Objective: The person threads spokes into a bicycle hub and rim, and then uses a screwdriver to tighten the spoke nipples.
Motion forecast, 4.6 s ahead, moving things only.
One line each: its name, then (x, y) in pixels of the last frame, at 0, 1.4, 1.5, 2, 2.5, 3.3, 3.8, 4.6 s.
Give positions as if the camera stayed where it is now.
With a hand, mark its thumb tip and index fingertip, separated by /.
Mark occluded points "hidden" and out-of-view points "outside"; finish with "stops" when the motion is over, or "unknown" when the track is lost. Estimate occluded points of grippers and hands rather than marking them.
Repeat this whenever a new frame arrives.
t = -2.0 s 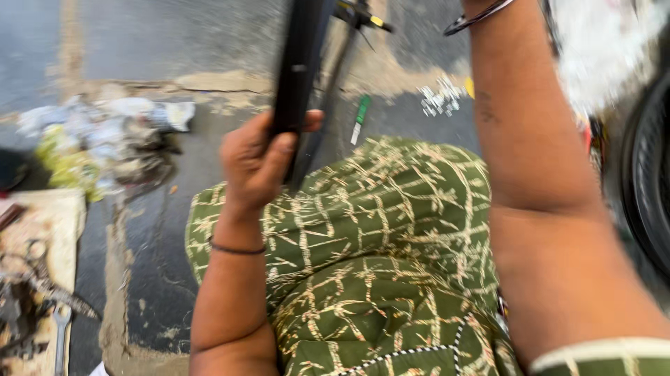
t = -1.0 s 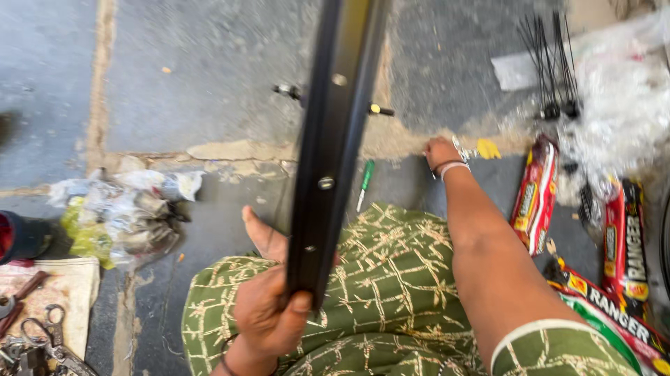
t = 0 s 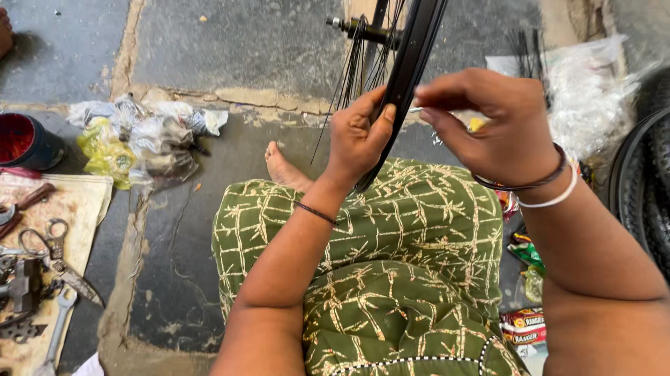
black spoked bicycle wheel: (389, 40) (391, 47) (393, 43) (391, 44) (389, 58) (390, 43) (387, 48) (363, 54)
small silver spoke nipple: (416, 109) hidden hidden hidden (359, 119) (348, 114) (344, 114) hidden
left hand: (391, 109)/(393, 87) (386, 125)/(382, 107) (384, 126)/(381, 103) (372, 126)/(370, 99) (354, 129)/(340, 99) (347, 115)/(341, 107) (340, 120)/(337, 98) (335, 118)/(339, 106)
right hand: (429, 111)/(426, 92) (368, 129)/(358, 104) (367, 127)/(363, 105) (363, 132)/(362, 119) (344, 50)/(357, 16) (328, 28)/(354, 31) (327, 27)/(361, 35) (323, 22)/(358, 39)

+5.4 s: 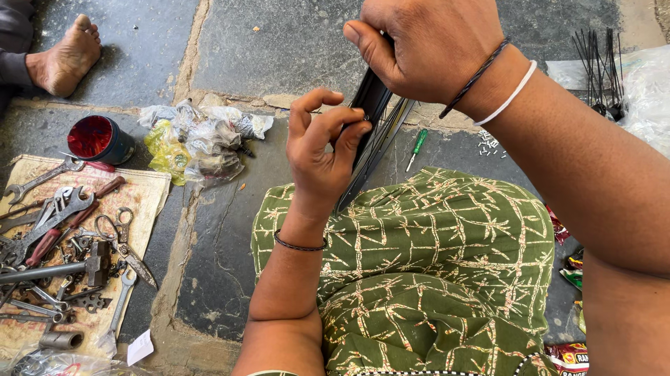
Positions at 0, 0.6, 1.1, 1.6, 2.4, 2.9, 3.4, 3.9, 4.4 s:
black spoked bicycle wheel: (398, 61) (397, 64) (402, 59) (420, 58) (403, 73) (414, 36) (391, 61) (391, 83) (386, 82)
green-handled screwdriver: (417, 148) (417, 148) (417, 148) (417, 148) (417, 148) (415, 142) (464, 105) (507, 182) (471, 164)
small silver spoke nipple: (365, 118) (366, 118) (367, 118) (365, 119) (354, 129) (354, 144) (384, 143) (404, 126) (401, 123)
left hand: (365, 122)/(359, 109) (363, 123)/(358, 109) (365, 123)/(359, 110) (355, 121)/(360, 110) (350, 130)/(341, 115) (348, 141)/(361, 129) (379, 153)/(388, 126) (394, 140)/(382, 94) (394, 139)/(387, 105)
right hand: (350, 28)/(381, 41) (352, 32)/(383, 43) (363, 29)/(376, 32) (385, 116)/(370, 107) (493, 86)/(496, 78) (397, 150)/(410, 129) (472, 104)/(518, 80) (504, 196)/(559, 168) (453, 190)/(516, 137)

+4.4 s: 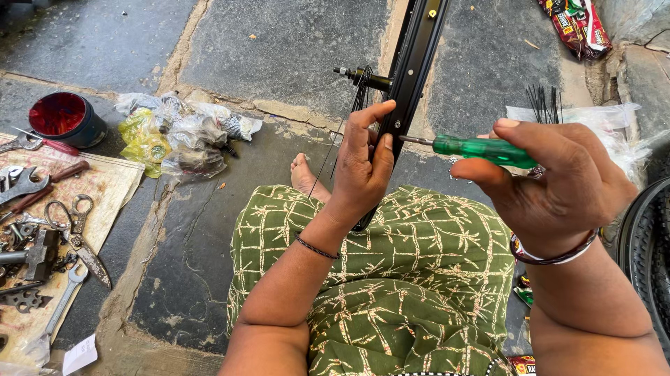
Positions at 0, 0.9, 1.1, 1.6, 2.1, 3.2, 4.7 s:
black spoked bicycle wheel: (389, 86) (388, 87) (389, 86) (403, 77) (406, 78) (414, 58) (410, 54)
green-handled screwdriver: (469, 147) (406, 145) (393, 145) hidden hidden hidden (358, 136)
left hand: (389, 138)/(388, 105) (397, 133)/(398, 122) (395, 132)/(399, 116) (396, 133)/(395, 112) (399, 139)/(398, 113) (394, 138)/(395, 125) (379, 137)/(368, 109)
right hand: (450, 171)/(507, 125) (416, 198)/(398, 147) (411, 209)/(388, 173) (422, 185)/(364, 177) (427, 180)/(368, 170) (385, 163)/(375, 130) (363, 135)/(386, 107)

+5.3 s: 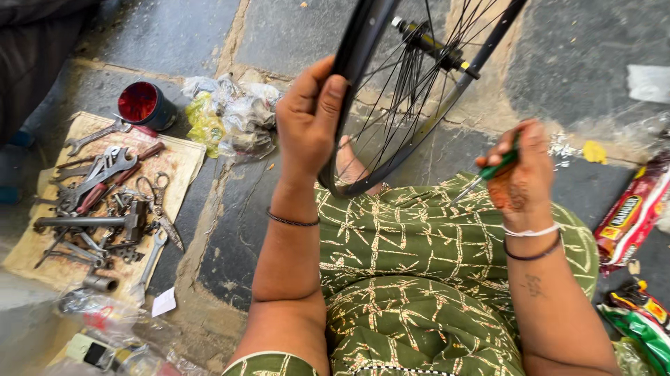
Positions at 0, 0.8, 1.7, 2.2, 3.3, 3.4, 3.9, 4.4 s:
green-handled screwdriver: (490, 171) (461, 172) (532, 131) (475, 131) hidden hidden hidden hidden
left hand: (337, 83)/(339, 59) (294, 81)/(304, 51) (427, 98)/(421, 39) (420, 104)/(417, 57) (438, 100)/(443, 73) (438, 107)/(448, 78) (435, 116)/(441, 92) (420, 112)/(431, 82)
right hand: (537, 129)/(521, 133) (471, 157)/(465, 142) (529, 158)/(647, 107) (451, 148)/(501, 117) (411, 208)/(370, 174) (397, 188)/(357, 163) (407, 195)/(376, 163) (422, 217)/(355, 184)

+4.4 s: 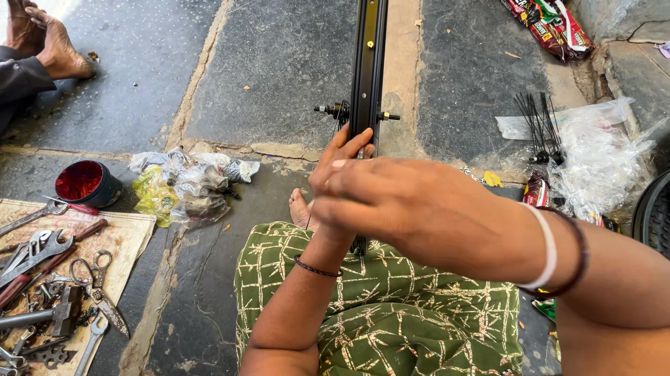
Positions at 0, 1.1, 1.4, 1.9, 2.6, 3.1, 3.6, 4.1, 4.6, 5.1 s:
black spoked bicycle wheel: (362, 113) (371, 97) (370, 104) (365, 111) (373, 107) (355, 115) (351, 109) (397, 103) (385, 108) (383, 111)
green-handled screwdriver: hidden hidden (333, 183) (455, 125) (439, 206) (405, 210) (410, 200) (412, 200) stops
left hand: (358, 153)/(362, 132) (361, 166)/(351, 158) (368, 171)/(351, 151) (307, 140)/(308, 120) (280, 131)/(282, 124) (270, 128)/(277, 126) (306, 125)/(309, 115) (398, 123)/(401, 102) (348, 128)/(334, 92) (356, 104)/(349, 63)
right hand: (369, 218)/(316, 194) (374, 175)/(302, 145) (335, 187)/(341, 157) (459, 116)/(469, 114) (462, 183)/(454, 194) (402, 216)/(399, 206) (392, 216)/(397, 199) (419, 174)/(459, 124) (537, 54)/(550, 20) (506, 36)/(539, 1)

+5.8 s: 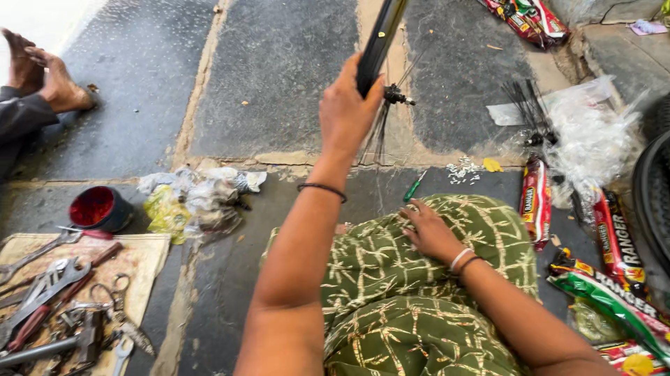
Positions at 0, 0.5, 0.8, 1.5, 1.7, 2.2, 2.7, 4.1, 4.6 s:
black spoked bicycle wheel: (379, 89) (378, 83) (360, 68) (367, 93) (367, 94) (390, 104) (382, 100) (391, 97) (374, 104)
left hand: (383, 79)/(360, 53) (381, 90)/(355, 65) (351, 91)/(334, 69) (326, 144)/(310, 114) (321, 159)/(308, 132) (326, 193)/(310, 168) (311, 183)/(296, 159) (348, 118)/(342, 107) (347, 110)/(338, 103)
right hand: (404, 234)/(401, 212) (394, 235)/(392, 224) (394, 238)/(391, 228) (388, 247)/(384, 235) (388, 248)/(382, 237) (410, 177)/(410, 166) (392, 84)/(393, 97) (346, 159)/(346, 119) (417, 104)/(413, 107)

